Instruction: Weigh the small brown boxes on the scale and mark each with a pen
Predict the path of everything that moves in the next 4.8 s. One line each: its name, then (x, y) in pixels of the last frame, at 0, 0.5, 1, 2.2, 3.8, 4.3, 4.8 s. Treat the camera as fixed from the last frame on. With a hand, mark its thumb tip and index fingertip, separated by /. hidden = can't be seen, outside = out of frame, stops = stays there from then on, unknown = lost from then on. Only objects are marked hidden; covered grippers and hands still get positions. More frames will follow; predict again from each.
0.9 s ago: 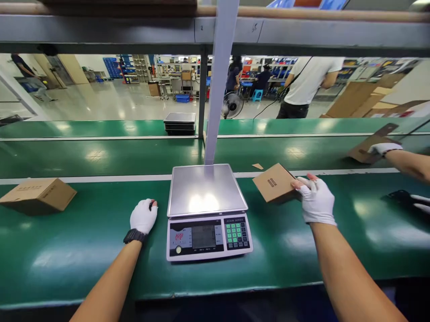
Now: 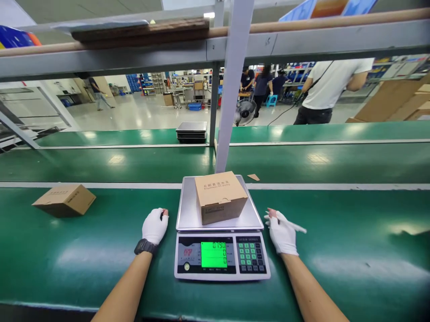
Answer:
small brown cardboard box: (220, 197) (220, 197) (221, 196) (221, 196) (186, 185) (69, 230) (43, 223)
white pen: (290, 224) (297, 215) (252, 165) (232, 158) hidden hidden hidden
left hand: (165, 212)/(165, 214) (161, 215)/(163, 217) (216, 200)/(198, 175) (216, 201)/(198, 175) (194, 193)/(176, 180) (80, 232)/(63, 230) (146, 211)/(143, 206)
right hand: (271, 212)/(266, 213) (275, 206)/(271, 213) (223, 174)/(227, 182) (217, 167)/(218, 175) (243, 182)/(239, 177) unknown

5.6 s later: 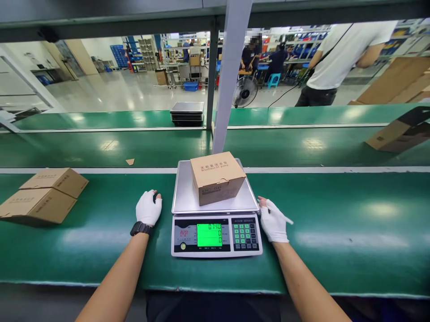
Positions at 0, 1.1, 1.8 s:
white pen: (284, 216) (234, 131) (234, 132)
left hand: (158, 196)/(157, 192) (211, 178)/(193, 155) (211, 178)/(193, 155)
right hand: (262, 201)/(257, 201) (215, 145)/(219, 157) (216, 146)/(219, 157)

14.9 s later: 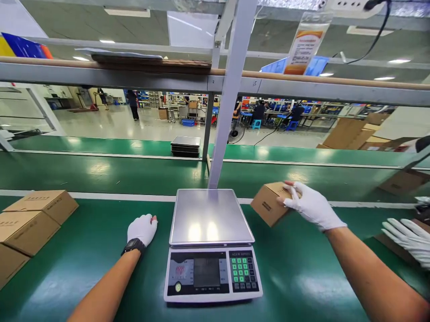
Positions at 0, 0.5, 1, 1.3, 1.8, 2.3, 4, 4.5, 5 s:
small brown cardboard box: (272, 203) (209, 204) (209, 204) (209, 204) (213, 205) (213, 205) (168, 199) (95, 213) (72, 207)
white pen: (294, 192) (283, 213) (272, 232) (273, 226) (240, 173) (227, 169) hidden hidden hidden
left hand: (154, 216)/(150, 224) (153, 216)/(149, 224) (154, 218)/(151, 228) (155, 231)/(157, 235) (200, 218)/(198, 206) (200, 218)/(198, 206) (176, 203)/(156, 193) (104, 221)/(86, 216) (153, 221)/(149, 214)
right hand: (275, 198)/(281, 185) (251, 206)/(250, 203) (256, 225)/(251, 233) (256, 221)/(254, 230) (218, 180)/(222, 189) (213, 177)/(214, 187) (235, 189)/(229, 187) unknown

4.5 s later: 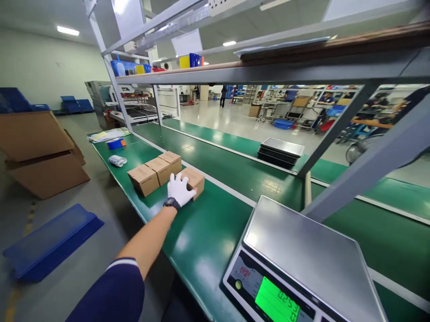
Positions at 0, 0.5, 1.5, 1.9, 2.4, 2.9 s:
small brown cardboard box: (192, 182) (183, 171) stops
small brown cardboard box: hidden hidden (291, 234) (291, 234) (300, 241) (300, 242)
white pen: hidden hidden outside outside (370, 212) (362, 209)
left hand: (195, 190)/(187, 181) (225, 213)/(223, 204) (230, 220)/(227, 214) (248, 204)/(243, 195) (317, 250)/(284, 200) (318, 250)/(284, 199)

